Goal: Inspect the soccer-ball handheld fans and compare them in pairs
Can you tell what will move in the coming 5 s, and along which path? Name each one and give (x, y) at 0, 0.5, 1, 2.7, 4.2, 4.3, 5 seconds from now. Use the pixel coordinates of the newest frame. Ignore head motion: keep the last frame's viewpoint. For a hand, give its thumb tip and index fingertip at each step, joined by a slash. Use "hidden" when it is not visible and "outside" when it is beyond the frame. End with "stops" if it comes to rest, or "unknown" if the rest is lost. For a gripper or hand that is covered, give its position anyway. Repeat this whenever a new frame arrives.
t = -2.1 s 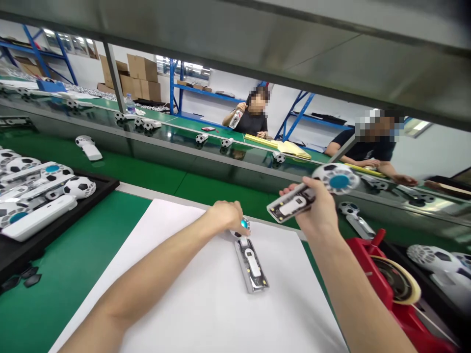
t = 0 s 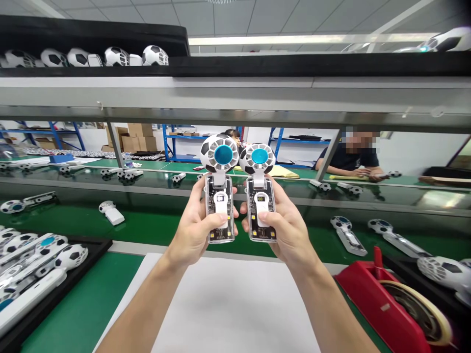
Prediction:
soccer-ball handheld fan: (219, 189) (215, 189) (212, 189) (197, 208) (200, 227) (200, 227) hidden
soccer-ball handheld fan: (259, 192) (262, 191) (262, 192) (280, 214) (256, 227) (257, 228) (305, 237)
soccer-ball handheld fan: (111, 213) (111, 213) (111, 213) (111, 213) (158, 218) (158, 218) (242, 203)
left hand: (231, 211)/(217, 177) (230, 215)/(215, 177) (227, 207)/(215, 182) (203, 204)/(197, 202) (179, 225)/(175, 220) (177, 224)/(174, 219) (229, 207)/(230, 191)
right hand: (257, 209)/(259, 174) (255, 214)/(261, 174) (258, 210)/(259, 176) (260, 213)/(268, 203) (253, 225)/(254, 221) (254, 224)/(255, 221) (235, 205)/(232, 199)

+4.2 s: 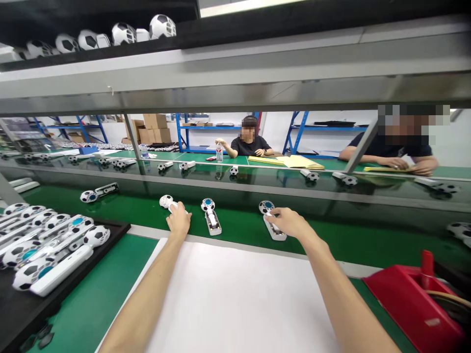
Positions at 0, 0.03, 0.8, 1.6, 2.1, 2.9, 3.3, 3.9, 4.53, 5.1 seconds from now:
soccer-ball handheld fan: (272, 220) (272, 220) (412, 241) stops
soccer-ball handheld fan: (171, 206) (171, 206) (259, 188) (237, 197) (236, 198) (233, 191) (228, 195) (254, 187) (267, 183) (290, 186)
left hand: (191, 213)/(187, 209) (190, 212)/(186, 207) (243, 197)/(244, 179) (246, 197)/(241, 184) (245, 194)/(235, 181) (231, 188)/(221, 168) (223, 183)/(216, 164) (201, 177)/(197, 172) (199, 180)/(197, 177) (189, 186)/(189, 183)
right hand: (268, 217)/(269, 214) (269, 216)/(270, 213) (249, 194)/(246, 188) (238, 210)/(241, 180) (239, 212)/(236, 181) (245, 218)/(241, 181) (241, 221)/(237, 184) (256, 211)/(255, 173) (266, 201)/(262, 171) (283, 191)/(274, 178)

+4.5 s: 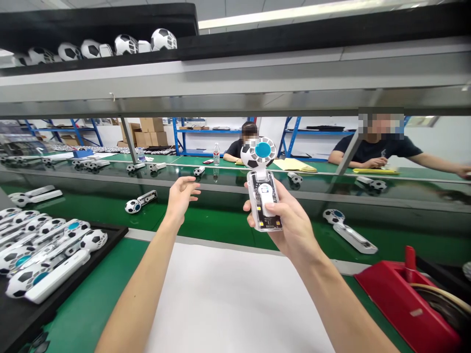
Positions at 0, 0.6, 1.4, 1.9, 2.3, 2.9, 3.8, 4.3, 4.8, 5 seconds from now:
soccer-ball handheld fan: (262, 184) (279, 187) (265, 214) (260, 222) (255, 219) hidden hidden (336, 231) stops
soccer-ball handheld fan: (141, 202) (141, 202) (157, 202) (162, 204) (175, 203) (224, 204) (230, 195) (226, 195) (231, 197) (231, 197)
left hand: (197, 183)/(195, 179) (188, 189)/(187, 186) (167, 207)/(157, 198) (169, 212)/(155, 199) (179, 208)/(173, 202) (212, 185)/(215, 183) (224, 183)/(231, 185) (219, 178)/(227, 184) (221, 179)/(228, 181) (234, 187)/(235, 188)
right hand: (262, 202)/(258, 173) (277, 192)/(269, 180) unknown

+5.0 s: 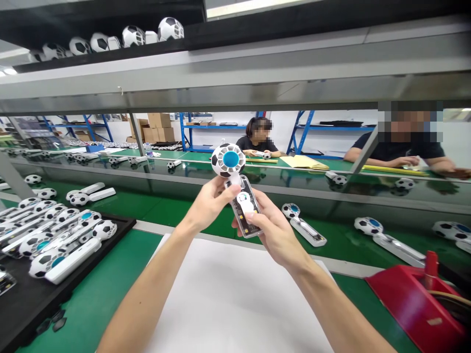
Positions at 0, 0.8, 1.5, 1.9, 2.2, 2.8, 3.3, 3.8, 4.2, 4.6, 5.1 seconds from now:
soccer-ball handheld fan: (237, 189) (153, 183) (242, 206) (249, 212) (251, 216) (256, 214) (262, 217) (282, 220) (298, 223) (352, 227) (352, 227)
soccer-ball handheld fan: (92, 196) (92, 196) (92, 196) (92, 196) (92, 196) (92, 196) (92, 196) (92, 196) (92, 196) (92, 196) (149, 205)
left hand: (240, 182)/(242, 183) (180, 169)/(174, 177) (236, 190)/(232, 193) (222, 187)/(220, 182) (220, 186)/(219, 181) (219, 186)/(219, 181) (220, 183)/(220, 183) (207, 170)/(213, 203) (207, 169)/(211, 204) (181, 191)/(176, 186) (148, 212)/(139, 207)
right hand: (245, 209)/(240, 189) (272, 192)/(271, 180) (244, 201)/(240, 208) (250, 214)/(248, 214) (250, 215)/(248, 217) (259, 210)/(256, 215) (262, 212)/(260, 216) unknown

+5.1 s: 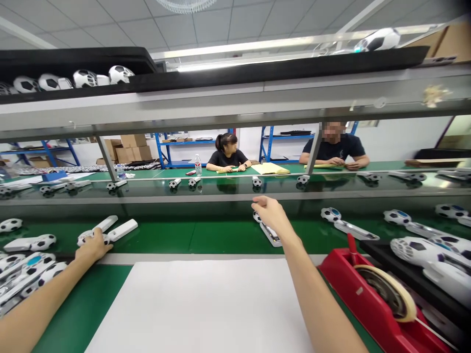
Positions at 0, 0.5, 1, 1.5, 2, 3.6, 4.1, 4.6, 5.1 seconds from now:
soccer-ball handheld fan: (112, 234) (160, 221) (156, 221) (155, 231) (162, 230) (194, 201) (208, 194) (217, 192) (231, 193)
soccer-ball handheld fan: (98, 229) (98, 229) (98, 229) (98, 229) (98, 229) (161, 218) (152, 210) (151, 202) (146, 202)
left hand: (115, 242)/(105, 238) (161, 214)/(159, 219) (174, 205)/(177, 214) (175, 209)/(172, 220) (173, 205)/(172, 223) (175, 222)/(170, 220) (165, 203)/(161, 206) (166, 197)/(163, 199) (164, 196)/(167, 196)
right hand: (254, 206)/(252, 201) (211, 226)/(207, 210) (201, 239)/(193, 217) (198, 254)/(185, 232) (202, 247)/(186, 229) (220, 213)/(217, 196) (227, 207)/(226, 189) (235, 197)/(233, 189) (248, 188)/(241, 191)

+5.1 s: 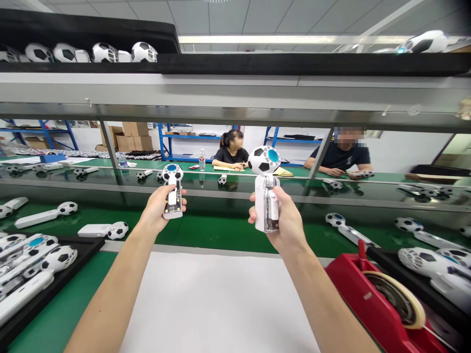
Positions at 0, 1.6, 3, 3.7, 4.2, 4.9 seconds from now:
soccer-ball handheld fan: (266, 188) (348, 231) (259, 231) stops
soccer-ball handheld fan: (173, 190) (186, 192) (215, 200) (235, 191) (240, 189) (248, 190)
soccer-ball handheld fan: (103, 230) (103, 230) (103, 230) (168, 228) (194, 200) (200, 187)
left hand: (177, 187)/(179, 187) (195, 187)/(199, 190) unknown
right hand: (272, 185)/(262, 188) (363, 206)/(361, 211) (218, 214)/(216, 198) (236, 206)/(239, 187) (243, 205)/(243, 188) (260, 200)/(242, 191)

